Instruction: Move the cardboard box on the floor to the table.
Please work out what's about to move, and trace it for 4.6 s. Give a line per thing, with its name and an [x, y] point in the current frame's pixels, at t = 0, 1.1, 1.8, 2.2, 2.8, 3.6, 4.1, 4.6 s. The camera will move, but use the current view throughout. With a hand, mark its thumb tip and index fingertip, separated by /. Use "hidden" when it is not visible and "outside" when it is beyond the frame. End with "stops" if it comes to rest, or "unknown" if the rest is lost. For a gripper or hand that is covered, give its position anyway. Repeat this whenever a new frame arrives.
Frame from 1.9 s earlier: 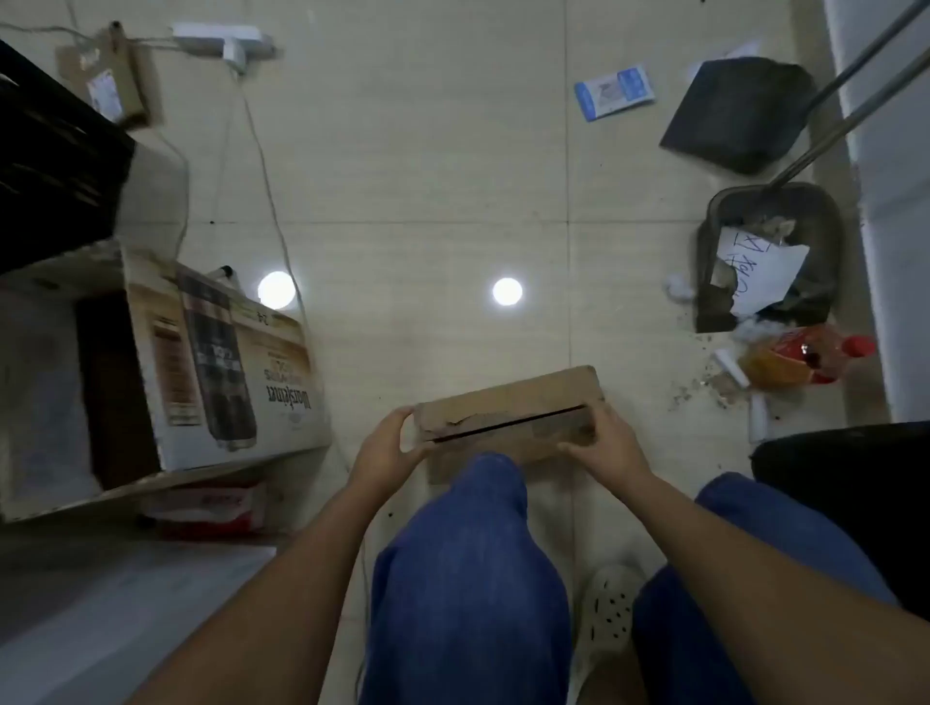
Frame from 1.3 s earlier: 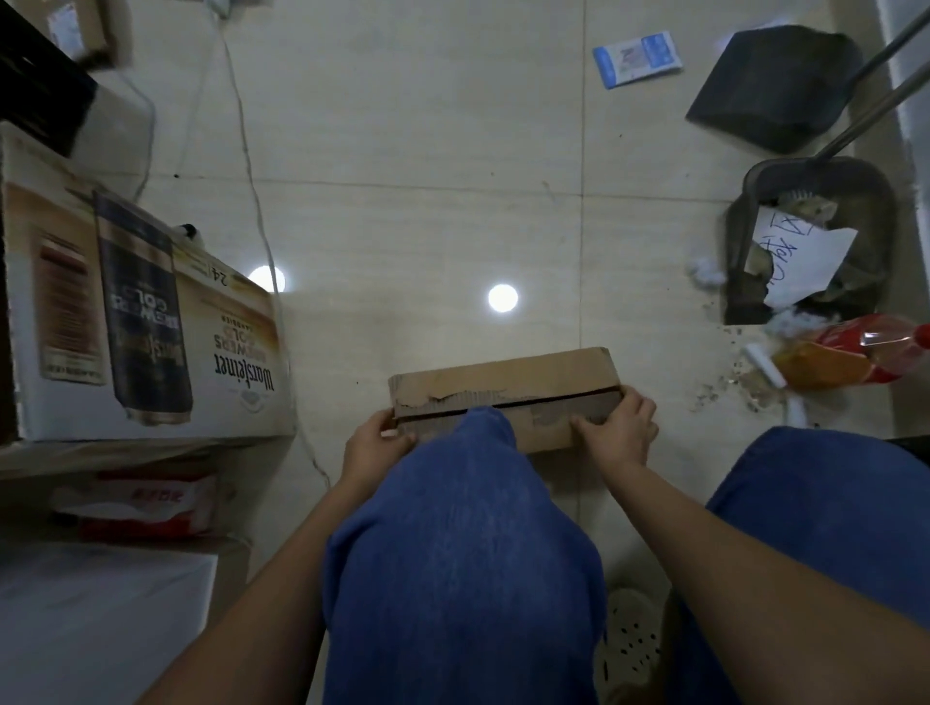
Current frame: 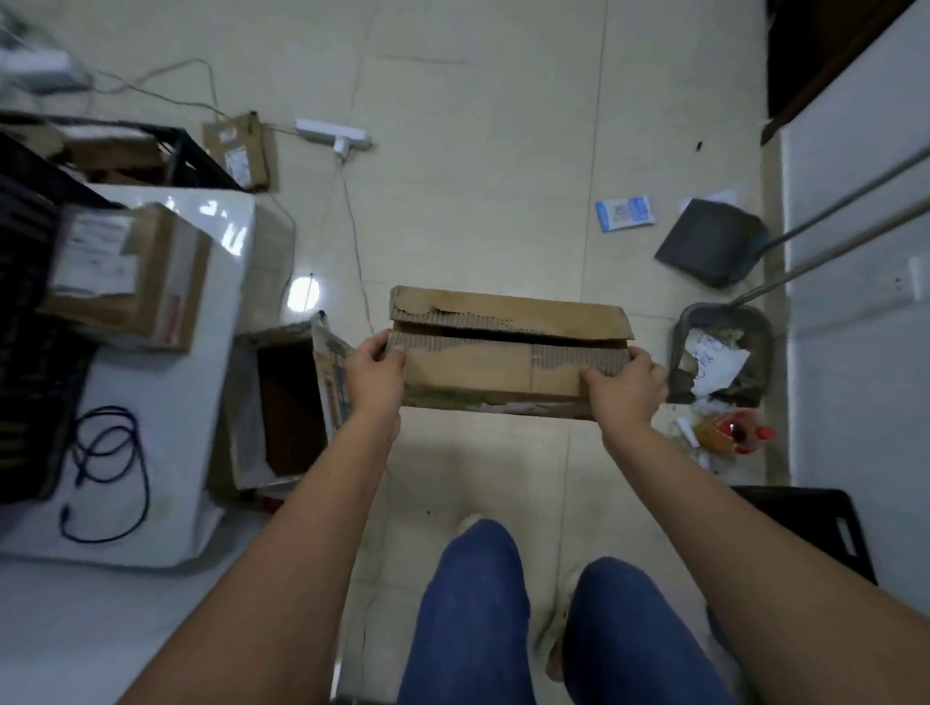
long brown cardboard box: [509, 353] outside outside outside outside outside outside outside
left hand: [395, 345]/[394, 330] outside outside outside outside outside outside outside
right hand: [586, 363]/[632, 350] outside outside outside outside outside outside outside

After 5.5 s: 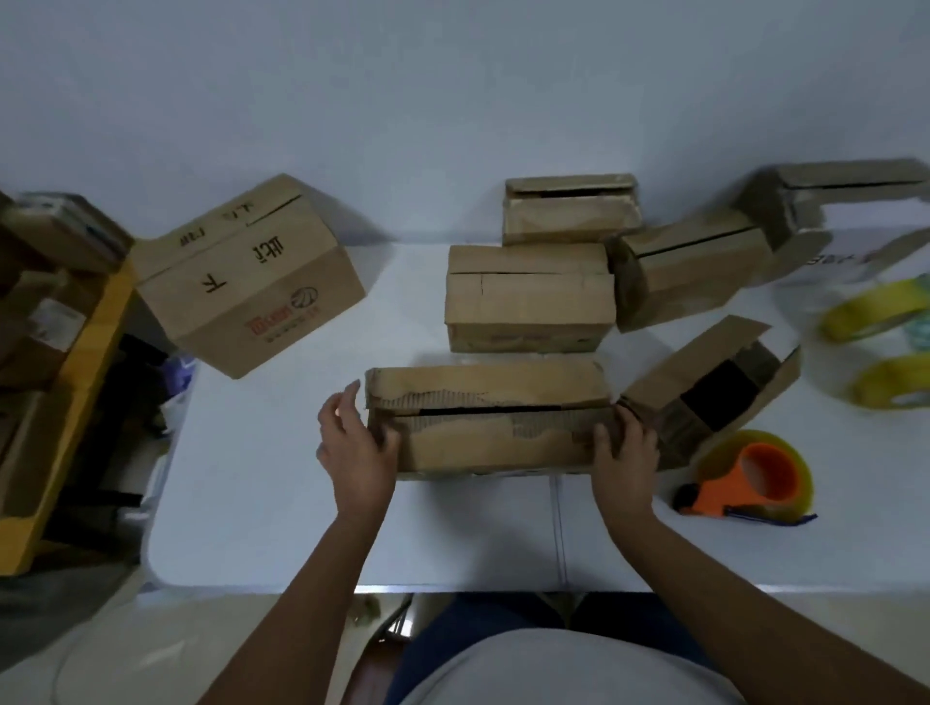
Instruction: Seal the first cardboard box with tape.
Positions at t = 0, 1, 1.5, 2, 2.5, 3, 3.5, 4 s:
long brown cardboard box: [490, 419] [582, 421] [574, 415] [568, 423] [570, 433] [573, 436] [563, 429] [563, 429]
orange and blue tape dispenser: [748, 481] [746, 479] [754, 491] [639, 381] [581, 384] [534, 392] stops
left hand: [382, 428]/[358, 389] [589, 461]/[559, 396] [581, 454]/[554, 400] [560, 464]/[544, 395] [506, 459]/[509, 388] [509, 455]/[506, 381] [454, 365]/[476, 380] [470, 369]/[488, 386]
right hand: [602, 427]/[618, 410] [720, 507]/[729, 472] [774, 481]/[771, 493] [655, 350]/[635, 372] [571, 355]/[580, 386] [522, 375]/[535, 388] [517, 382]/[536, 379] [522, 381]/[534, 363]

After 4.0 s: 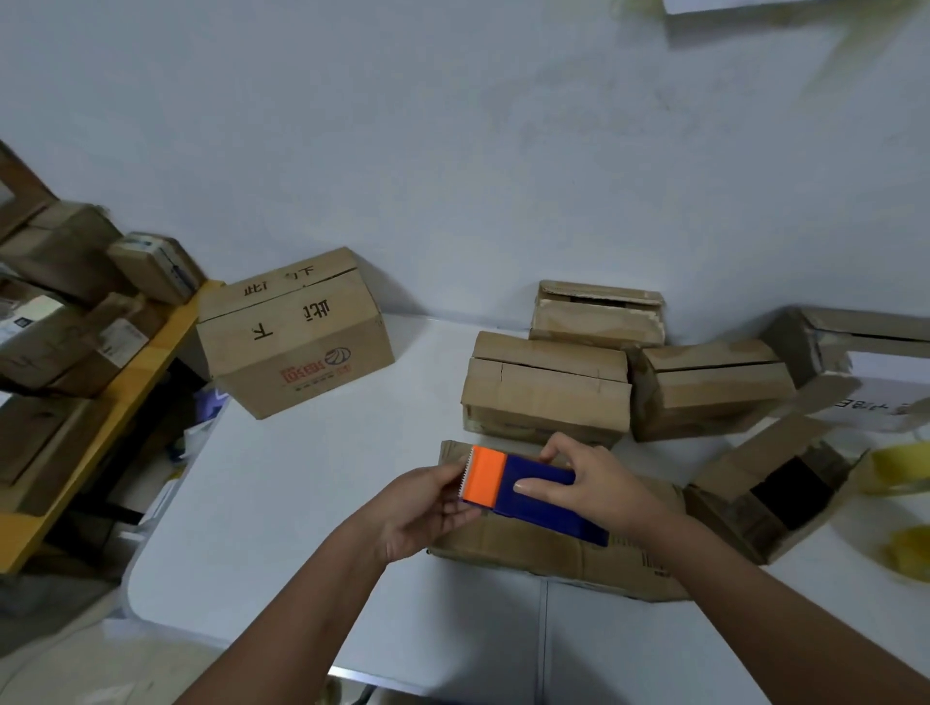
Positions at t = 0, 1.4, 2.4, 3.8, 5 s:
long brown cardboard box: [559, 544] [559, 544] [559, 544] [555, 535] [469, 520]
orange and blue tape dispenser: [532, 496] [579, 492] [545, 492] [543, 491] [495, 494]
left hand: [474, 456]/[489, 476] [443, 456]/[445, 466] [414, 475]/[421, 463] [474, 551]/[476, 446] [448, 562]/[448, 456]
right hand: [519, 480]/[536, 462] [556, 476]/[563, 465] [514, 477]/[540, 465] [513, 471]/[538, 457] [461, 473]/[503, 474]

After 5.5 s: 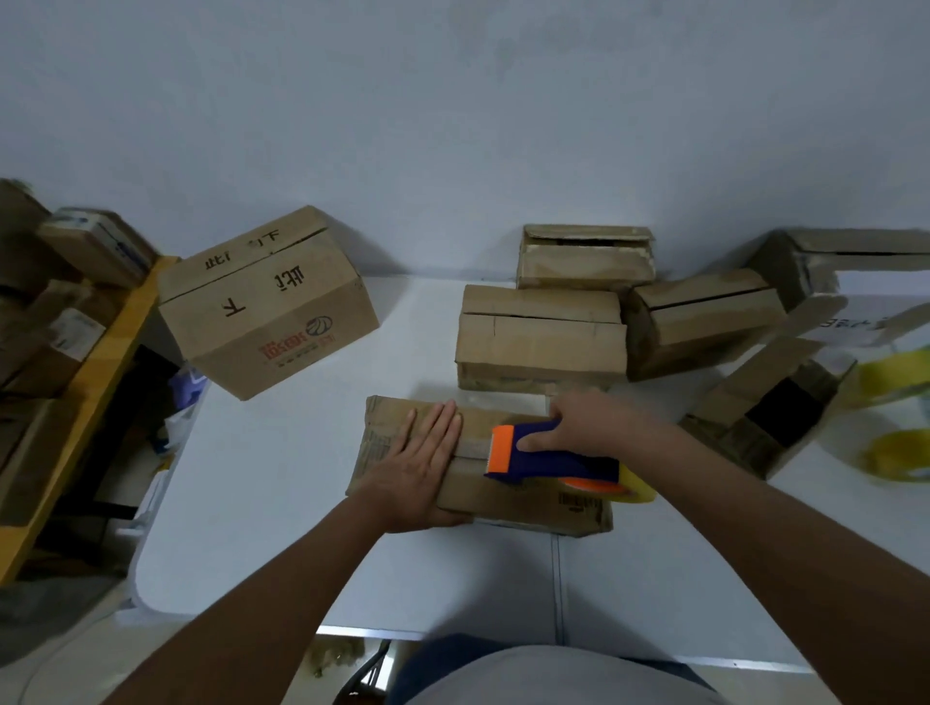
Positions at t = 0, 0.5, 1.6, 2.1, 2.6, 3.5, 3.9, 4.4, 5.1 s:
long brown cardboard box: [482, 468] [486, 460] [484, 457] [413, 464] [416, 464] [402, 452] [401, 446] [410, 444] [399, 444]
orange and blue tape dispenser: [559, 458] [566, 461] [640, 483] [563, 487] [631, 500] [571, 521] [571, 528] [612, 545] [584, 535]
left hand: [473, 515]/[453, 419] [519, 515]/[497, 410] [543, 523]/[541, 419] [471, 527]/[472, 429] [469, 528]/[470, 430] [491, 484]/[464, 421] [505, 480]/[451, 442] [503, 477]/[454, 463] [506, 482]/[453, 448]
right hand: [512, 441]/[553, 431] [518, 442]/[561, 431] [597, 460]/[629, 453] [530, 469]/[552, 460] [597, 482]/[617, 473] [544, 494]/[565, 495] [543, 499]/[562, 497] [590, 519]/[600, 508] [558, 507]/[586, 516]

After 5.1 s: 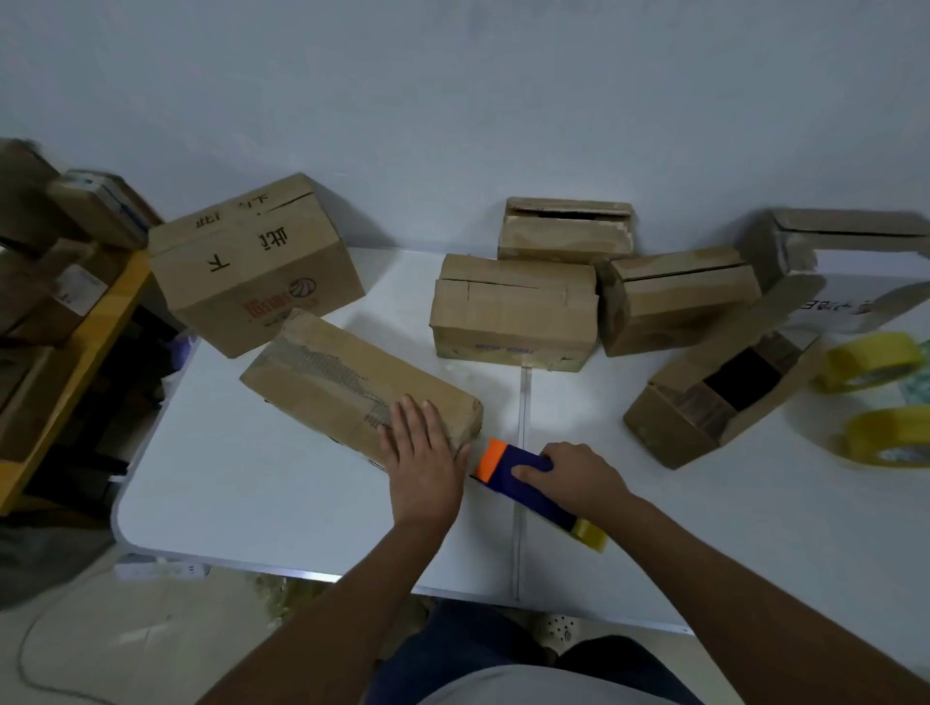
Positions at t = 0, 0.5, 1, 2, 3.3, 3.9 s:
long brown cardboard box: [360, 392] [371, 391] [390, 373] [382, 357] [381, 347] [381, 347]
orange and blue tape dispenser: [535, 490] [521, 496] [552, 431] [545, 434] [487, 420] [481, 427]
left hand: [466, 439]/[419, 405] [463, 447]/[423, 410] [442, 460]/[422, 405] [376, 458]/[380, 377] [431, 362]/[439, 388] [425, 390]/[435, 393]
right hand: [513, 464]/[543, 476] [503, 463]/[531, 480] [534, 457]/[555, 431] [492, 461]/[468, 453] [494, 405]/[497, 409] [485, 394]/[490, 406]

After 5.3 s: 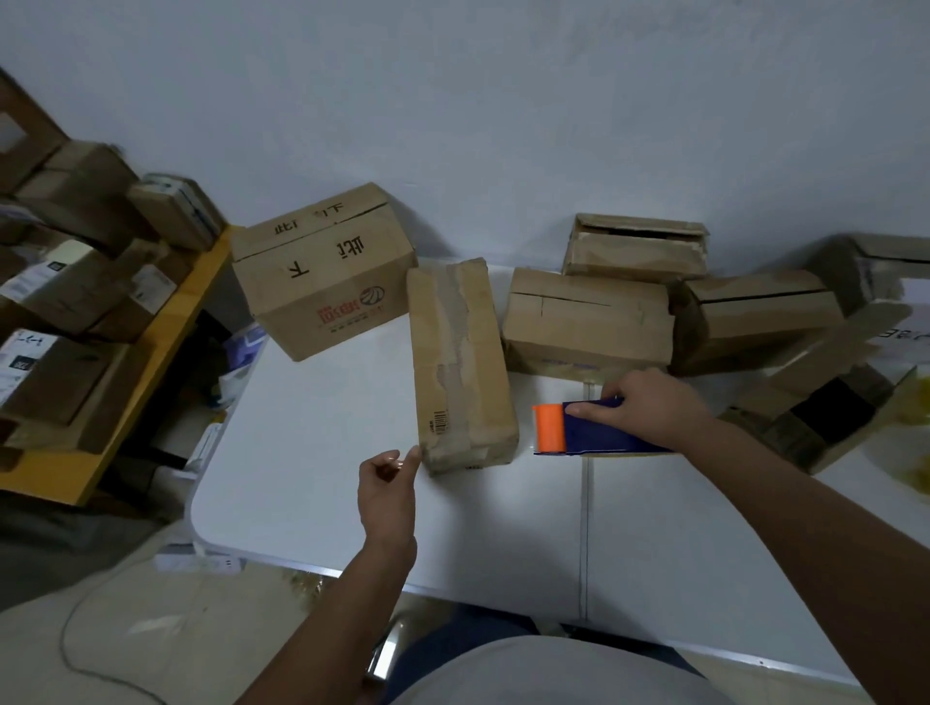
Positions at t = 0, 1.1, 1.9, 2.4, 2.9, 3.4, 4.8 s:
orange and blue tape dispenser: [599, 429] [583, 432] [578, 431] [580, 444] [588, 445] [613, 453] [613, 425]
left hand: [414, 447]/[400, 458] [412, 440]/[392, 452] [445, 470]/[460, 431] [479, 465]/[500, 427] [509, 438]/[520, 394] stops
right hand: [567, 403]/[596, 404] [547, 406]/[579, 408] [546, 407]/[578, 412] [550, 419]/[579, 427] [560, 420]/[584, 428] [588, 428]/[613, 436] [600, 417]/[626, 417]

